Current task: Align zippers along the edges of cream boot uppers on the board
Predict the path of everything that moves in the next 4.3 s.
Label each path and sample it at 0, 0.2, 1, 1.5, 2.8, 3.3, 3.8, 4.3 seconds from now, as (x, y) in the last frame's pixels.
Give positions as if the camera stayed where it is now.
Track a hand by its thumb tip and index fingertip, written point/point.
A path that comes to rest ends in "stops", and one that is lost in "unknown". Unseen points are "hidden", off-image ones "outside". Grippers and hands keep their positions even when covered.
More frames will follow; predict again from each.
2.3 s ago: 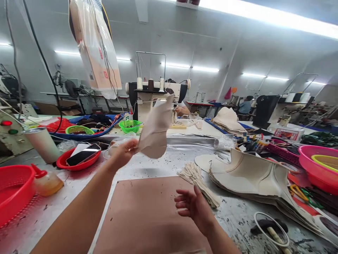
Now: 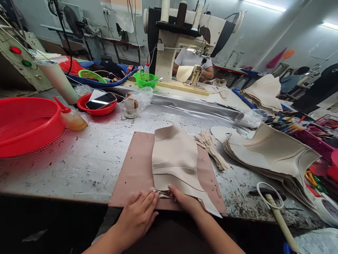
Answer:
cream boot upper: (177, 166) (177, 165) (178, 162) (179, 163) (179, 156) stops
cream zipper: (165, 195) (165, 194) (170, 194) (173, 193) (158, 189) (160, 188) (157, 187) (162, 188)
left hand: (156, 208)/(161, 195) (156, 208)/(160, 195) (163, 214)/(160, 199) (170, 217)/(169, 189) (190, 223)/(192, 189) (200, 218)/(200, 189) (198, 202)/(202, 190) (210, 193)/(204, 194)
right hand: (169, 184)/(170, 197) (169, 183)/(170, 196) (177, 184)/(178, 181) (175, 184)/(179, 178) (212, 189)/(210, 188) (207, 189)/(203, 188) (208, 195)/(206, 189) (212, 194)/(211, 195)

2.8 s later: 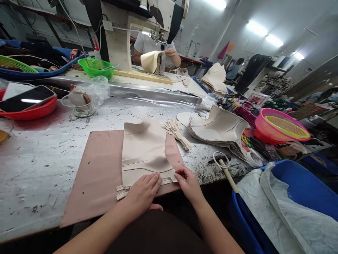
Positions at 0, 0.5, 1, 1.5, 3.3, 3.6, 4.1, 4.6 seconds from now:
cream boot upper: (145, 152) (144, 149) (144, 149) (145, 150) (130, 193) (138, 155) (128, 148) (136, 191)
cream zipper: (125, 191) (127, 190) (123, 190) (127, 189) (119, 145) (107, 140) (97, 140) (103, 159)
left hand: (162, 211)/(161, 179) (170, 203)/(168, 176) (167, 189)/(169, 177) (175, 178)/(171, 180) (80, 163)/(84, 149) (98, 147)/(93, 147) (91, 153)/(87, 150) unknown

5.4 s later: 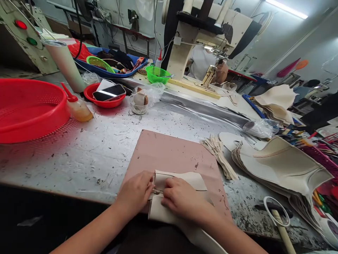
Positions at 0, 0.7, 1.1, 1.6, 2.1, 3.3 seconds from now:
cream zipper: (158, 191) (156, 190) (156, 190) (168, 192) (170, 192) (176, 190)
left hand: (151, 190)/(152, 191) (148, 213)/(159, 204) (148, 216)/(158, 203) (163, 219)/(164, 196) (170, 216)/(176, 202) (190, 216)/(199, 206)
right hand: (162, 200)/(166, 202) (162, 196)/(165, 198) (162, 196)/(164, 197) (178, 200)/(181, 200) (182, 202)/(187, 198) (213, 199)/(215, 201)

